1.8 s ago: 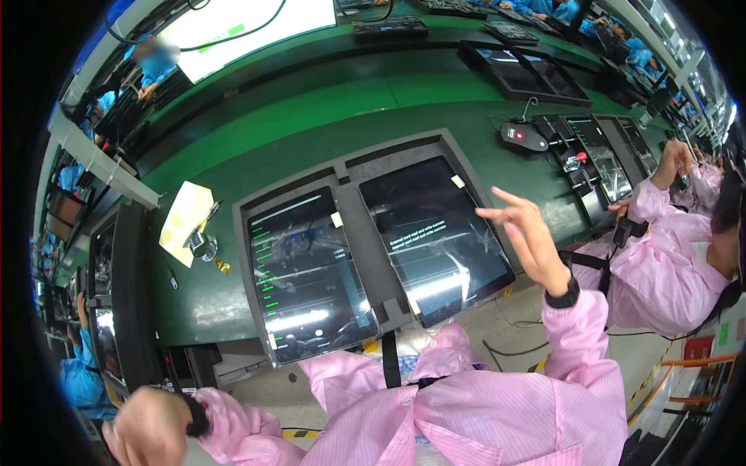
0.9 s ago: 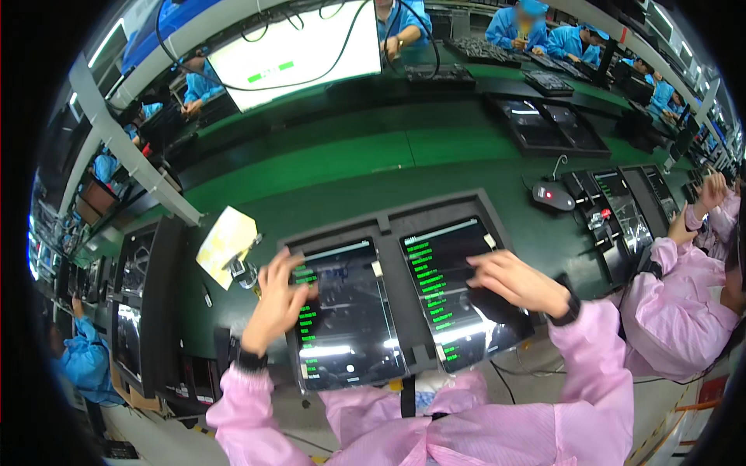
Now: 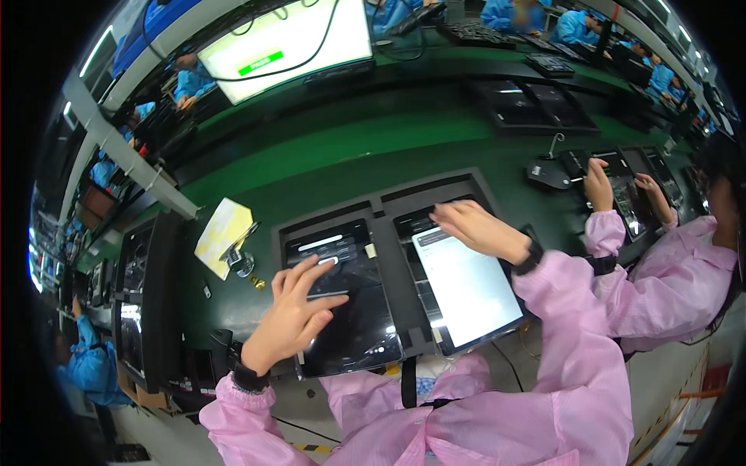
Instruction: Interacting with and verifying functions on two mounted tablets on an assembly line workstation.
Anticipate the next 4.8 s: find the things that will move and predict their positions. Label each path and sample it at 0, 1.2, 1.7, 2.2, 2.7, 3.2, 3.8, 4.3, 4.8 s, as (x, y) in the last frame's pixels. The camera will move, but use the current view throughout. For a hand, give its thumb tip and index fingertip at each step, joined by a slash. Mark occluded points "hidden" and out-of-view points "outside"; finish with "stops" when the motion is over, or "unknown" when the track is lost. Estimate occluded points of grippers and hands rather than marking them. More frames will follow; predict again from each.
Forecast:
black foam tray: (394, 275) (394, 275) (394, 275) (394, 275) (394, 275) (394, 275) (394, 275) (395, 275) (282, 137)
black tablet: (340, 298) (340, 298) (340, 298) (340, 298) (340, 298) (340, 298) (340, 298) (324, 297) (221, 152)
black tablet: (460, 277) (460, 277) (460, 277) (460, 277) (460, 277) (460, 277) (460, 277) (474, 272) (359, 93)
yellow USB dongle: hidden hidden hidden hidden hidden (499, 357) (412, 388) hidden hidden
left hand: (334, 315)/(347, 306) (309, 318)/(320, 301) (318, 307)/(331, 292) (344, 299)/(352, 288) (409, 328)/(421, 298) (444, 329)/(453, 298) (353, 336)/(350, 306) (266, 307)/(284, 311) (171, 174)/(174, 184)
right hand: (447, 229)/(442, 219) (534, 287)/(526, 288) (477, 275)/(471, 270) (509, 270)/(501, 262) (560, 296)/(556, 294) (502, 358)/(490, 359) (425, 388)/(418, 398) (552, 253)/(545, 258) (456, 78)/(445, 89)

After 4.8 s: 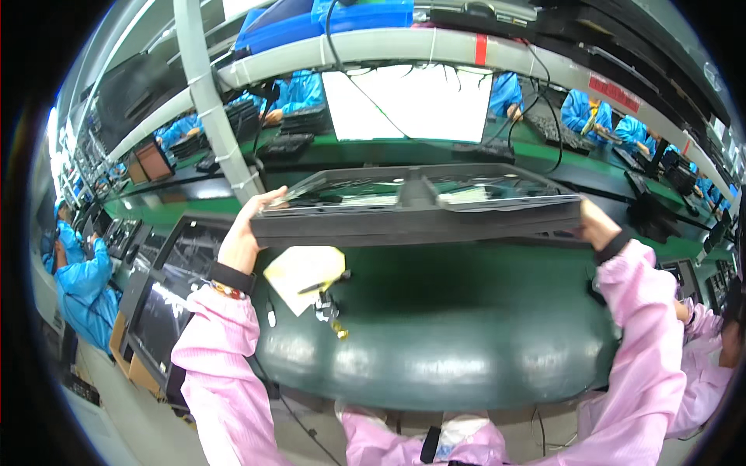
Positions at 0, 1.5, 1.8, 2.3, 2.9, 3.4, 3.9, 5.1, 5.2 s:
black foam tray: (416, 204) (358, 198) (353, 193) stops
black tablet: (347, 192) (325, 196) (320, 189) stops
black tablet: (495, 190) (394, 196) (386, 189) stops
yellow USB dongle: hidden (449, 199) (448, 203) (441, 206) (427, 209) (508, 211) (574, 214) (556, 398) (550, 399)
left hand: (283, 189)/(281, 201) (293, 200)/(285, 204) (270, 271)/(279, 263) (301, 237)/(294, 236) (280, 242)/(294, 233) (297, 318)/(313, 298) (384, 244)/(381, 231) (449, 365)/(456, 350) (469, 366)/(479, 352)
right hand: (565, 195)/(553, 202) (447, 207)/(452, 212) (449, 211)/(453, 213) (442, 217)/(446, 218) (431, 219)/(435, 218) (507, 224)/(503, 225) (571, 215)/(567, 221) (562, 394)/(556, 392) (546, 403)/(540, 401)

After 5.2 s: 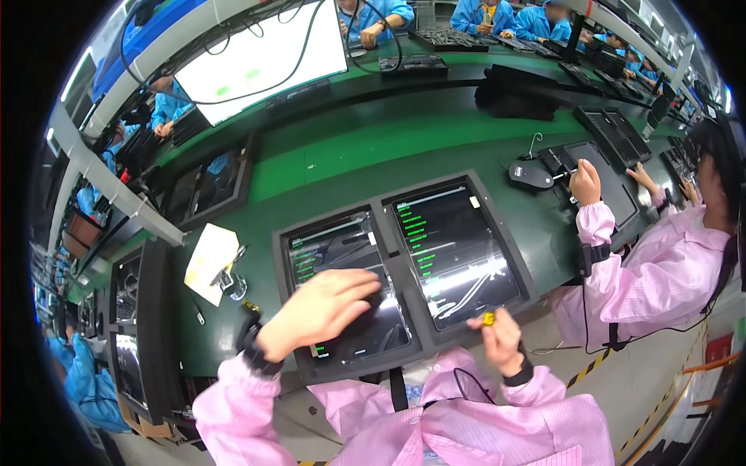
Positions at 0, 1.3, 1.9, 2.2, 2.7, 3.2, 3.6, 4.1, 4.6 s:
black tablet: (456, 255) (456, 255) (452, 252) (452, 255) (464, 279) stops
yellow USB dongle: (488, 318) (534, 276) (533, 283) (539, 292) (530, 336) (523, 332) (524, 329) stops
left hand: (360, 306)/(371, 287) (412, 301)/(399, 297) (411, 264)/(407, 275) (411, 259)/(423, 269) (420, 287)/(419, 295) (485, 305)/(480, 292) (513, 341)/(513, 310) (509, 343)/(513, 308) (507, 334)/(513, 305)
right hand: (484, 324)/(477, 323) (524, 289)/(513, 289) (522, 293)/(509, 294) (532, 305)/(516, 311) (523, 349)/(507, 357) (516, 345)/(499, 355) (517, 342)/(506, 355) (513, 336)/(502, 350) (526, 325)/(510, 329)

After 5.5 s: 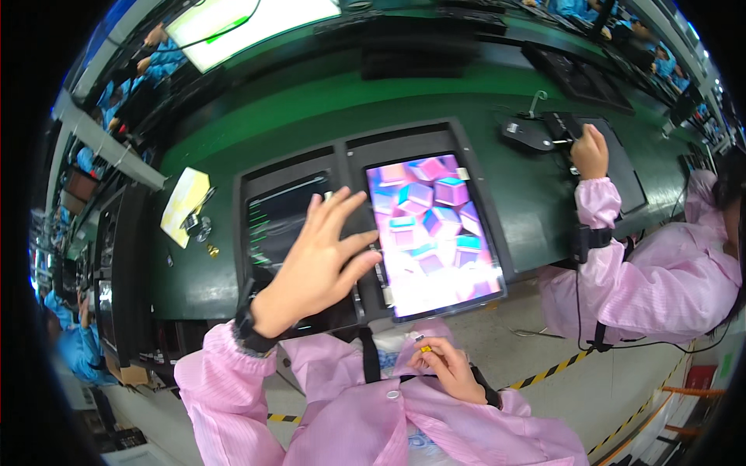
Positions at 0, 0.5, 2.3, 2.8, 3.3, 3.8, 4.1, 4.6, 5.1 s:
yellow USB dongle: (423, 347) (350, 337) stops
left hand: (370, 260)/(377, 238) (232, 313)/(252, 296) (252, 339)/(256, 315) (223, 326)/(234, 300) (241, 325)/(255, 298) (230, 337)/(247, 306) (207, 306)/(221, 275) (187, 281)/(203, 252) (303, 151)/(320, 151)
right hand: (426, 357)/(418, 349) (356, 351)/(349, 349) (490, 286)/(474, 272) (539, 264)/(523, 250) (502, 228)/(486, 217) (492, 207)/(473, 199) (469, 253)/(452, 247) (481, 290)/(463, 277) (491, 307)/(505, 280)

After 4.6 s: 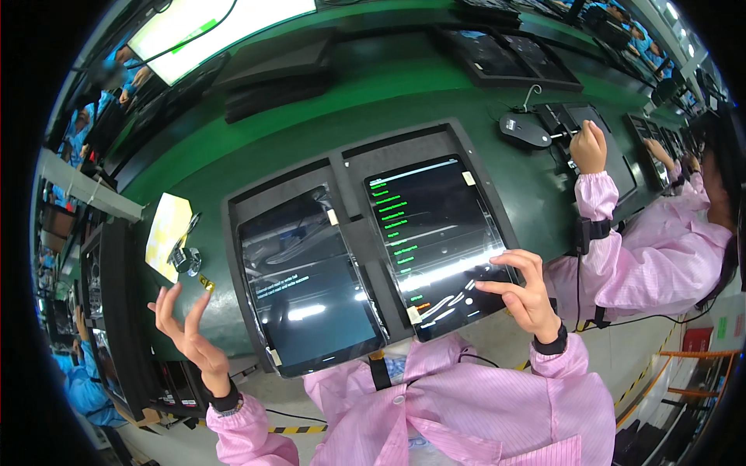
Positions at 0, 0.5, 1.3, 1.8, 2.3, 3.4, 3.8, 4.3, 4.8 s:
left hand: (195, 334)/(203, 295) (304, 173)/(320, 168) (355, 172)/(357, 174) (266, 371)/(280, 349) (225, 253)/(241, 233) (242, 361)/(258, 339) (270, 368)/(284, 345) (204, 279)/(214, 258) (235, 325)/(253, 320)
right hand: (501, 296)/(482, 285) (504, 305)/(515, 279) (506, 319)/(517, 300) (387, 372)/(393, 322) (391, 347)/(395, 314) (478, 324)/(467, 307) (471, 328)/(458, 314) (512, 303)/(512, 284) (524, 235)/(516, 232)

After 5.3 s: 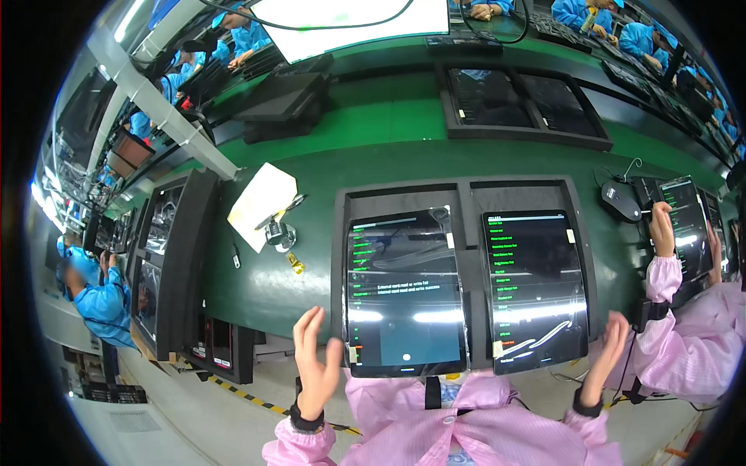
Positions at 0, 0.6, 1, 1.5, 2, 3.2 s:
yellow USB dongle: hidden (442, 389) (383, 386) (259, 259) (247, 253) (247, 253)
yellow USB dongle: (296, 264) (296, 264) (296, 264) (296, 264) (295, 262) (451, 379)
left hand: (344, 344)/(332, 319) (392, 373)/(371, 341) (380, 393)/(382, 381) (282, 271)/(274, 263) (293, 267)/(287, 263) (447, 368)/(435, 372)
right hand: (611, 330)/(602, 324) (440, 398)/(430, 408) (390, 401)/(393, 403) (533, 368)/(530, 364) (563, 365)/(562, 360) (450, 330)/(452, 320)

